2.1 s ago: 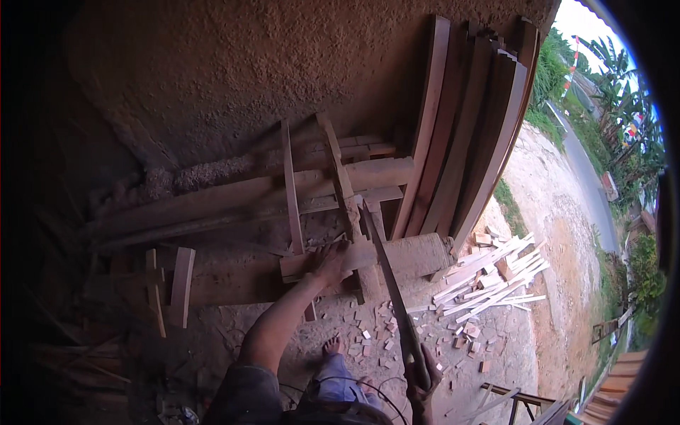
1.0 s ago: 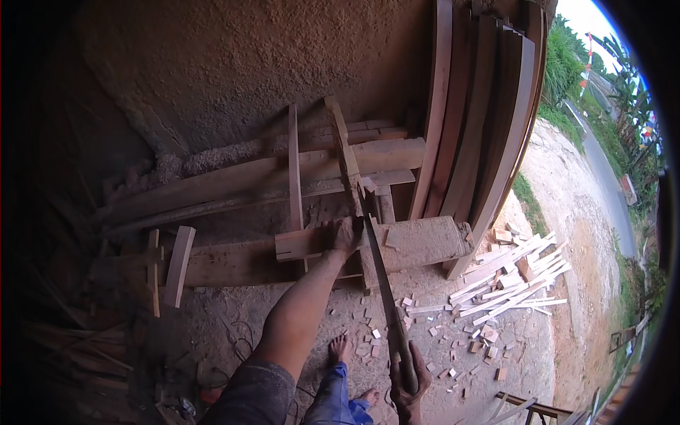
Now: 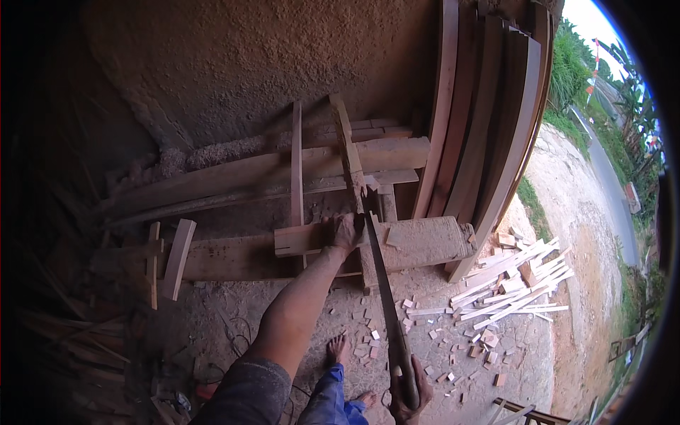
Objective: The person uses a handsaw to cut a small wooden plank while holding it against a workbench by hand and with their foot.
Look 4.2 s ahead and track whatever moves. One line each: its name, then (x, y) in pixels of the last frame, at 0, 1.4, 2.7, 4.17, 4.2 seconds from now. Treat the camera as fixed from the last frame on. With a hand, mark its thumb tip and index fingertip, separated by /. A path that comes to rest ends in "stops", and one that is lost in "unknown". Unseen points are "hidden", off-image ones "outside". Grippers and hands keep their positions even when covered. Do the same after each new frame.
left hand: (364, 215)/(357, 221) (360, 218)/(358, 216) (351, 215)/(353, 213) stops
right hand: (394, 373)/(413, 354) (396, 354)/(417, 332) (403, 381)/(415, 366) (393, 365)/(410, 345) (392, 367)/(408, 348)

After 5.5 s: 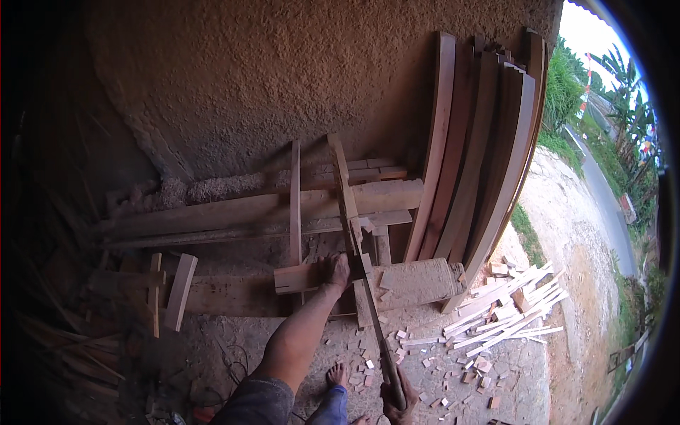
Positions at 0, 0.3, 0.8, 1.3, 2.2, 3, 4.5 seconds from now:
handsaw: (375, 319) (374, 315) (384, 321) (378, 321) (371, 307) (411, 320) (448, 231)
small wooden plank with notched ends: (322, 274) (319, 275) (319, 275) (317, 271) (314, 272) (325, 275) (342, 283)
left hand: (346, 259)/(347, 261) (345, 262)/(346, 264) (340, 282)/(345, 255) (340, 274)/(343, 255) (338, 274)/(339, 255) (349, 283)/(350, 254) (373, 294)/(368, 263)
right hand: (386, 379)/(403, 365) (378, 376)/(396, 360) (390, 384)/(409, 365) (377, 383)/(397, 361) (369, 369)/(387, 347) (409, 397)/(427, 371) (397, 288)/(403, 285)

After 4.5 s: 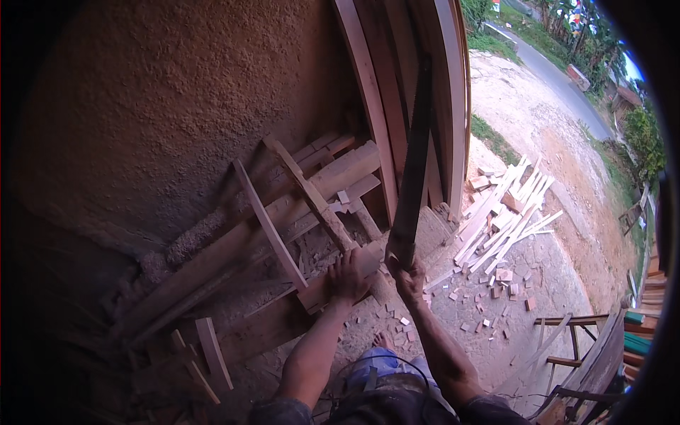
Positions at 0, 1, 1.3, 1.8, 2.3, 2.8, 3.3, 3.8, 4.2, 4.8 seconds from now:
handsaw: (412, 186) (435, 303) (451, 285) (505, 288) (442, 310) (449, 314) (406, 297) (406, 311) stops
small wooden plank with notched ends: (340, 277) (329, 265) (307, 272) (309, 291) (338, 278) (340, 274) (334, 277) (328, 275) stops
left hand: (372, 272)/(354, 247) (318, 277)/(322, 268) (295, 279)/(293, 275) (296, 286)/(293, 277) (348, 269)/(345, 256) (366, 277)/(349, 249) (354, 251)/(351, 250) (351, 245)/(348, 246) stops
right hand: (391, 259)/(394, 254) (451, 347)/(455, 339) (480, 321)/(480, 300) (544, 308)/(535, 291) (481, 354)/(471, 321) (466, 351)/(471, 331) (432, 352)/(442, 329) (429, 357)/(438, 334) stops

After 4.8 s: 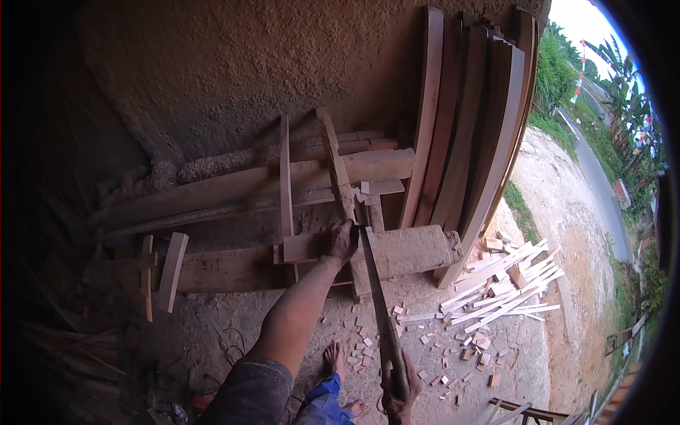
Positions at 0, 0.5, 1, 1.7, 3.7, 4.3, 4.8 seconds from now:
handsaw: (381, 312) (381, 313) (383, 320) (380, 299) (377, 274) (373, 289) (384, 300)
left hand: (357, 227)/(352, 229) (356, 228)/(353, 228) (355, 230)/(353, 228) (354, 228)/(353, 225) (352, 233)/(355, 229) (347, 226)/(345, 222) (344, 237)/(338, 226)
right hand: (386, 370)/(404, 352) (385, 374)/(399, 358) (383, 379)/(400, 362) (384, 357)/(398, 340) (379, 329)/(392, 312) (380, 345)/(394, 328) (389, 367)/(406, 349)

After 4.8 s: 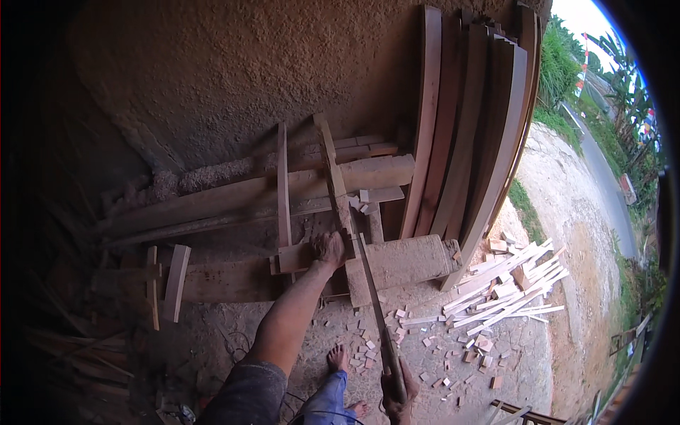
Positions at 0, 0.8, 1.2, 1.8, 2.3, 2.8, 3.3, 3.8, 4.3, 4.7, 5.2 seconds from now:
handsaw: (378, 312) (369, 313) (377, 269) (413, 317) (392, 322) (378, 320) (377, 323) (376, 323) (377, 322) (369, 287) (377, 303)
left hand: (341, 247)/(335, 235) (338, 241)/(332, 234) (347, 240)/(339, 240) (335, 263)/(336, 240) (339, 276)/(337, 245) (348, 244)/(344, 246) stops
right hand: (383, 378)/(400, 360) (372, 377)/(388, 357) (373, 326)/(391, 305) (407, 389)/(428, 369) (396, 390)/(415, 371) (385, 385)/(404, 366) (385, 383)/(404, 363) (385, 386)/(403, 367) (383, 381)/(401, 361) (379, 353)/(397, 333) (382, 362)/(398, 343)

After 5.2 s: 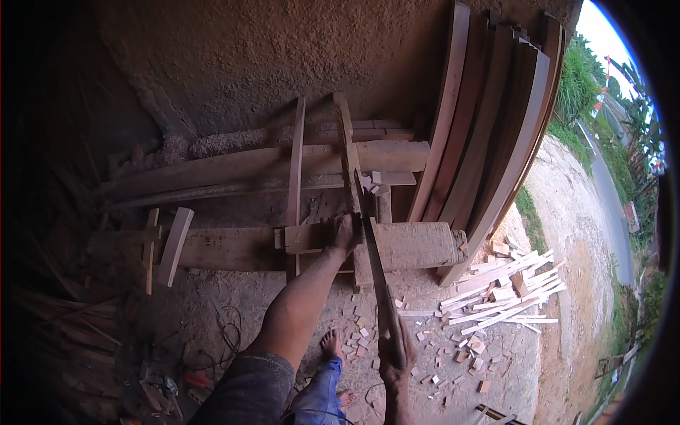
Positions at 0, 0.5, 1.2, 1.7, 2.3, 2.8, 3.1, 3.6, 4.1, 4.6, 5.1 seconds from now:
handsaw: (379, 282) (373, 283) (373, 305) (366, 292) (374, 256) (372, 253) (379, 316) (394, 292) (394, 290) (378, 297) (371, 260)
small wooden plank with notched ends: (322, 236) (314, 236) (314, 237) (305, 236) (322, 234) (320, 234) (316, 233) (321, 230) (320, 230) (313, 236) (315, 236)
left hand: (357, 219)/(353, 222) (348, 222)/(347, 224) (343, 224)/(343, 221) (349, 221)/(346, 221) (352, 225)/(350, 217) (347, 221)/(349, 219) (345, 217)/(348, 217) (354, 224)/(354, 206) (334, 241)/(341, 214) (343, 239)/(340, 224) (342, 237)/(342, 224)
right hand: (379, 345)/(398, 326) (377, 345)/(394, 327) (377, 369)/(389, 352) (373, 351)/(389, 333) (374, 324)/(392, 305) (373, 318)/(390, 299) (379, 380)/(392, 365) (392, 360)/(411, 343) (391, 360)/(411, 343) (380, 368)/(401, 345) (374, 336)/(392, 312)

